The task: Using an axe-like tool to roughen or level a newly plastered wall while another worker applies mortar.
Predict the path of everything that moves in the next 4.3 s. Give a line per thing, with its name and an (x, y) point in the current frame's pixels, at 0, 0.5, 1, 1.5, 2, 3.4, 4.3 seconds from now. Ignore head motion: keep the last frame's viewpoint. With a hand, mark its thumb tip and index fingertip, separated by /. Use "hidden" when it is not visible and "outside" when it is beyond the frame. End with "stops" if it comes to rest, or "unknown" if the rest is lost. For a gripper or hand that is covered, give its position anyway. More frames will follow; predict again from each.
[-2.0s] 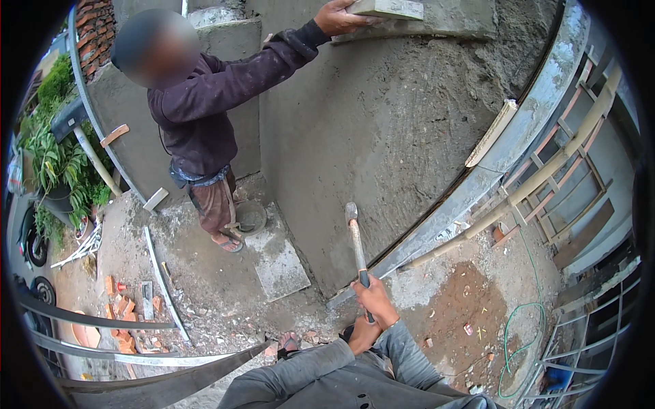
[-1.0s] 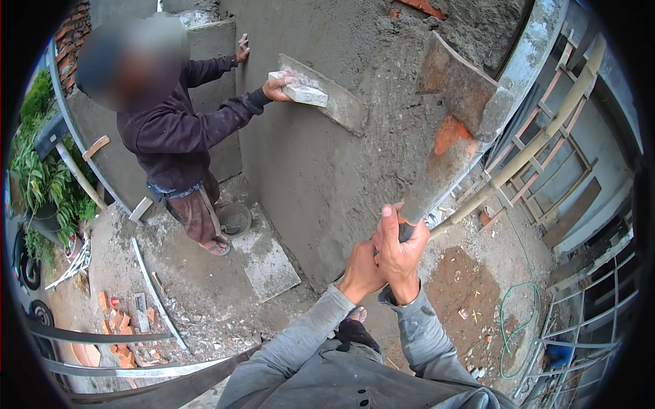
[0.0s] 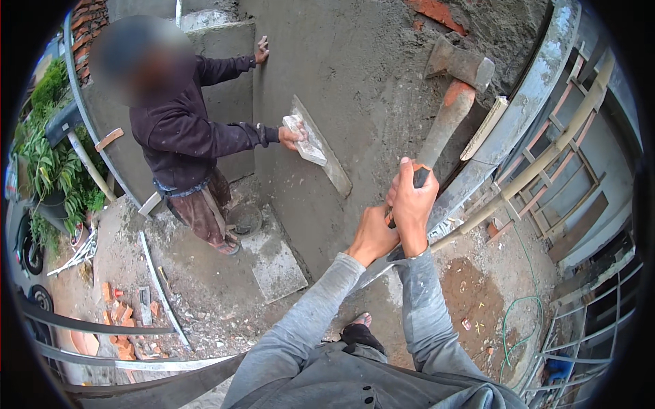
hatchet with orange and black handle: (440, 133) (434, 155) (454, 215) (431, 207) (460, 125) (492, 46) (492, 59)
left hand: (407, 226)/(396, 221) (407, 245)/(401, 238) (418, 262)/(418, 228) (410, 280)/(408, 270) (431, 228)/(429, 218) (442, 146)/(433, 142) (431, 158)/(422, 152)
right hand: (402, 163)/(397, 175) (398, 187)/(399, 196) (406, 216)/(408, 218) (401, 232)/(403, 244) (420, 164)/(423, 171) (432, 64)/(431, 82) (429, 78)/(427, 90)

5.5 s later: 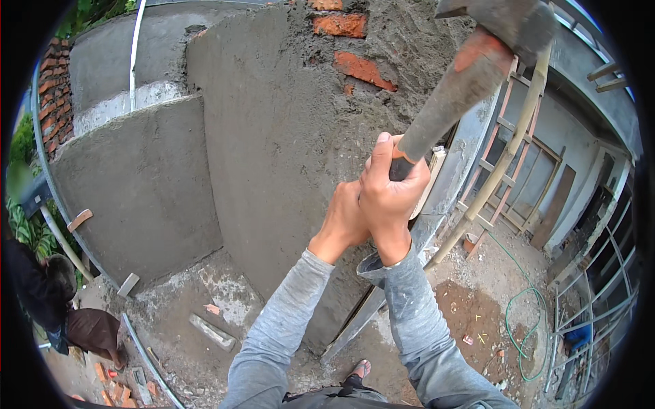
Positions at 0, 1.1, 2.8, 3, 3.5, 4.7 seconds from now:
hatchet with orange and black handle: (445, 105) (421, 52) (414, 36) (379, 39) (387, 40) (391, 259)
left hand: (390, 204)/(381, 197) (392, 169)/(381, 168) (374, 150)/(357, 155) (379, 154)/(370, 167) (378, 157)/(365, 164) (396, 337)/(385, 340)
right hand: (378, 137)/(379, 153) (375, 85)/(377, 99) (361, 70)/(366, 82) (351, 72)/(359, 83) (355, 75)/(359, 91) (355, 311)/(366, 316)

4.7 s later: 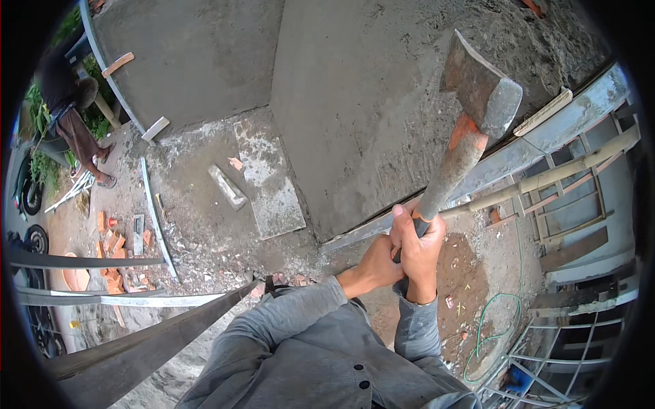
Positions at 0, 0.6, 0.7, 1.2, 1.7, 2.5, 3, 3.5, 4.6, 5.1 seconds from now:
hatchet with orange and black handle: (447, 176) (461, 239) (471, 257) (485, 232) (417, 194) (426, 208) (420, 210) (409, 219) (408, 227) (424, 232)
left hand: (411, 259)/(399, 257) (414, 299)/(409, 291) (424, 287)/(420, 275) (438, 276)/(433, 263) (420, 271)/(413, 269) (428, 280)/(427, 270) (425, 283)/(424, 276) (418, 290)/(413, 282) (412, 297)/(410, 294) (416, 303)/(413, 301)
right hand: (396, 210)/(403, 221) (408, 257)/(413, 273) (417, 253)/(417, 265) (431, 233)/(432, 248) (388, 228)/(392, 238) (406, 234)/(410, 244) (398, 241)/(403, 254) (389, 249)/(394, 259) (389, 254)/(392, 266) (396, 258)/(399, 269)

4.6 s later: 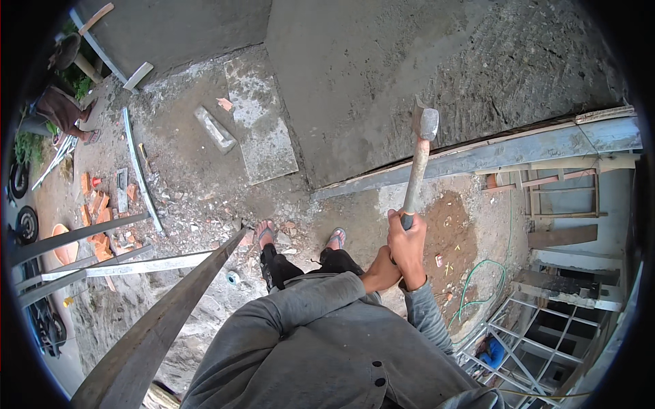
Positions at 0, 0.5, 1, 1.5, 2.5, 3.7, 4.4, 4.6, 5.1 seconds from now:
hatchet with orange and black handle: (416, 182) (432, 190) (434, 201) (411, 195) (490, 164) (450, 161) (437, 169) (424, 159) (446, 156)
left hand: (411, 258)/(409, 254) (415, 266)/(411, 261) (422, 270)/(418, 263) (430, 263)/(427, 253) (481, 253)/(479, 247) (471, 245)/(466, 243) (459, 238)/(455, 233) (456, 237)/(453, 234) (463, 237)/(459, 234)
right hand: (394, 211)/(396, 224) (401, 216)/(403, 228) (404, 231)/(406, 243) (399, 223)/(403, 231) (455, 214)/(460, 225) (436, 209)/(444, 218) (421, 206)/(429, 213) (416, 203)/(423, 210) (425, 203)/(433, 212)

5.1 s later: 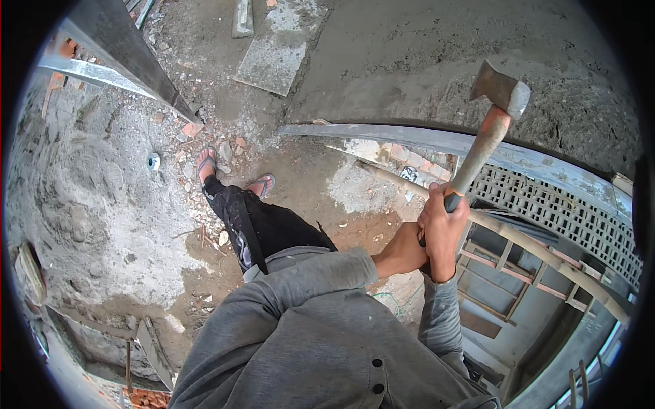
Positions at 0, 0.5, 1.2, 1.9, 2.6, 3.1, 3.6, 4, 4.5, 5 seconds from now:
hatchet with orange and black handle: (475, 160) (483, 166) (431, 153) (480, 180) (393, 128) (295, 118) (217, 155) (219, 146) (239, 160) (243, 170)
left hand: (437, 247)/(432, 243) (429, 237)/(424, 234) (410, 237)/(407, 229) (424, 230)/(418, 219) (394, 211)/(390, 213) (308, 196)/(301, 201) (218, 169)/(208, 171) (220, 164)/(210, 165) (240, 178)/(234, 180) (250, 193)/(245, 196)
right hand: (432, 186)/(434, 199) (432, 185)/(431, 200) (400, 180)/(405, 189) (427, 181)/(423, 194) (372, 161)/(377, 168) (345, 177)/(343, 180) (251, 237)/(252, 241) (269, 225)/(269, 225) (285, 219)/(285, 214) (314, 223)/(310, 225)

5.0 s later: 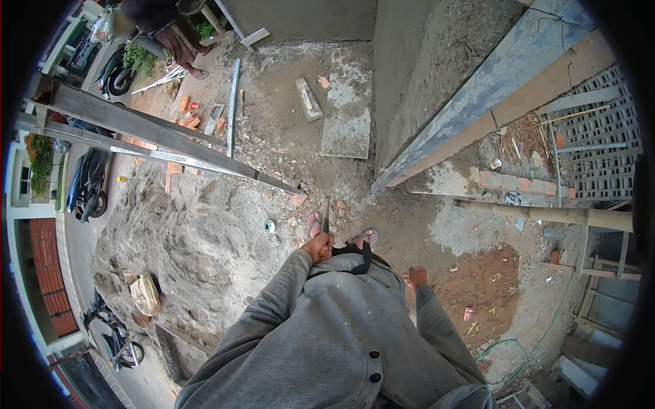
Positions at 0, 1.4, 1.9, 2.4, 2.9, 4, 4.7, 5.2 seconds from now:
hatchet with orange and black handle: (325, 222) (433, 186) (428, 184) (415, 183) (402, 178) (410, 189) (374, 181) (380, 176)
left hand: (334, 240)/(330, 242) (300, 235)/(297, 240) (274, 259)/(273, 263) (269, 261)/(269, 264) (262, 261)/(263, 263) (251, 241)/(252, 243) (245, 231)/(242, 235) (248, 238)/(251, 241)
right hand: (408, 267)/(406, 269) (421, 198)/(425, 208) (416, 196)/(419, 205) (412, 198)/(417, 201) (402, 201)/(410, 199) (402, 200)/(410, 198) (370, 202)/(379, 198) (377, 200)/(386, 200)

